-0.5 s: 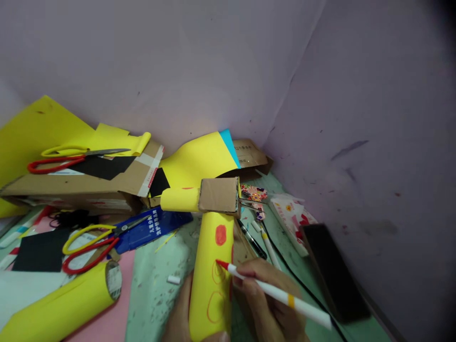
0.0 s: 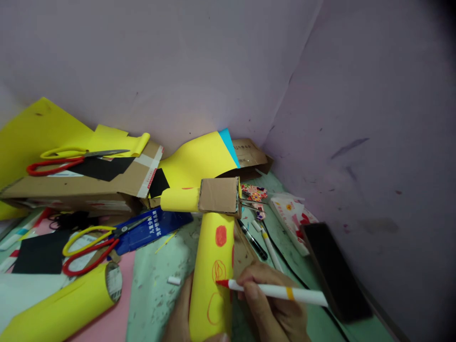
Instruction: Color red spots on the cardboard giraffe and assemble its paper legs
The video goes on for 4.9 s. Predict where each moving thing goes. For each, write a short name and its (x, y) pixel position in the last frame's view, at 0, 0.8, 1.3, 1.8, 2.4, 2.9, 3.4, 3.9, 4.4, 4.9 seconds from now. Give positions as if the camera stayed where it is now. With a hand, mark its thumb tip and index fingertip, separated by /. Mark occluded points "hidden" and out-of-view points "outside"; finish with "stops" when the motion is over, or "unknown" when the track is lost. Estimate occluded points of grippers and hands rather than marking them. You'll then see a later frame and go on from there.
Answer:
left hand: (227, 336)/(214, 268) outside/(216, 267) (230, 335)/(212, 265) (230, 336)/(210, 267) (228, 335)/(209, 269) (224, 330)/(209, 270) (221, 328)/(211, 271) stops
right hand: (247, 282)/(239, 289) (246, 283)/(235, 284) (249, 279)/(238, 276) (247, 278)/(237, 279) (248, 280)/(242, 276) (250, 277)/(241, 278) (250, 275)/(241, 284) (250, 276)/(239, 286) (246, 279)/(238, 286) (243, 280)/(235, 281)

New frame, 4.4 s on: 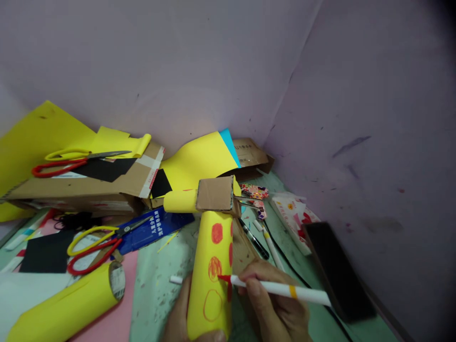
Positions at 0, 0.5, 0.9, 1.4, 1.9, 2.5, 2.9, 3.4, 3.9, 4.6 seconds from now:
right hand: (247, 278)/(239, 285) (244, 279)/(236, 280) (249, 280)/(239, 285) (250, 277)/(240, 275) (246, 274)/(238, 274) (245, 276)/(237, 273) (244, 276)/(238, 271) (244, 278)/(234, 278) stops

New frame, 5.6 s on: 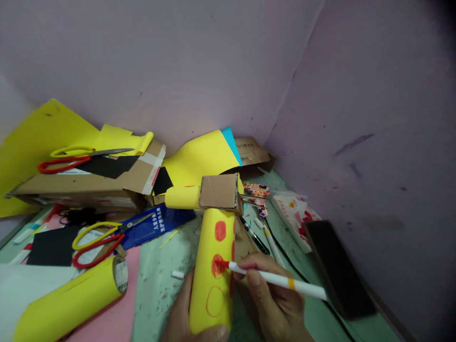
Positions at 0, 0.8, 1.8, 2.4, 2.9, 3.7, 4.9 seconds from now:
right hand: (246, 270)/(237, 270) (250, 268)/(237, 279) (249, 268)/(237, 263) (249, 270)/(237, 265) (244, 272)/(234, 286) (254, 264)/(245, 282) (256, 264)/(245, 283)

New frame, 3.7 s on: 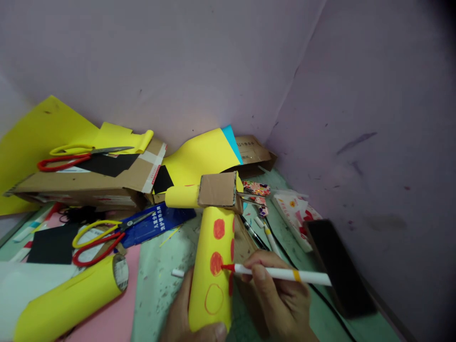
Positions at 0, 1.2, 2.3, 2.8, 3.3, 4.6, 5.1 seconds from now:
white marker with red tip: (276, 273) (277, 274) (274, 275) (274, 275) (270, 279) (278, 271) (277, 274)
right hand: (255, 262)/(245, 281) (257, 263)/(245, 282) (252, 267)/(239, 281) (254, 265)/(240, 282) (246, 270)/(237, 287) (257, 260)/(244, 266) (257, 262)/(245, 283)

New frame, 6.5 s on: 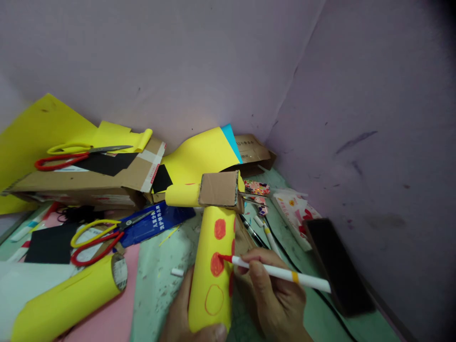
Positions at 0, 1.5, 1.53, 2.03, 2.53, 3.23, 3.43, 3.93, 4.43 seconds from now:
right hand: (254, 261)/(236, 264) (252, 267)/(238, 282) (252, 267)/(239, 283) (257, 262)/(244, 280) (256, 262)/(244, 281) unknown

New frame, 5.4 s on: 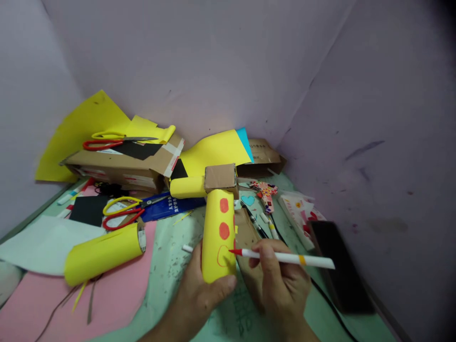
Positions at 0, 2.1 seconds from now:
white marker with red tip: (282, 257) (280, 286)
right hand: (263, 248)/(253, 259) (259, 271)/(245, 274)

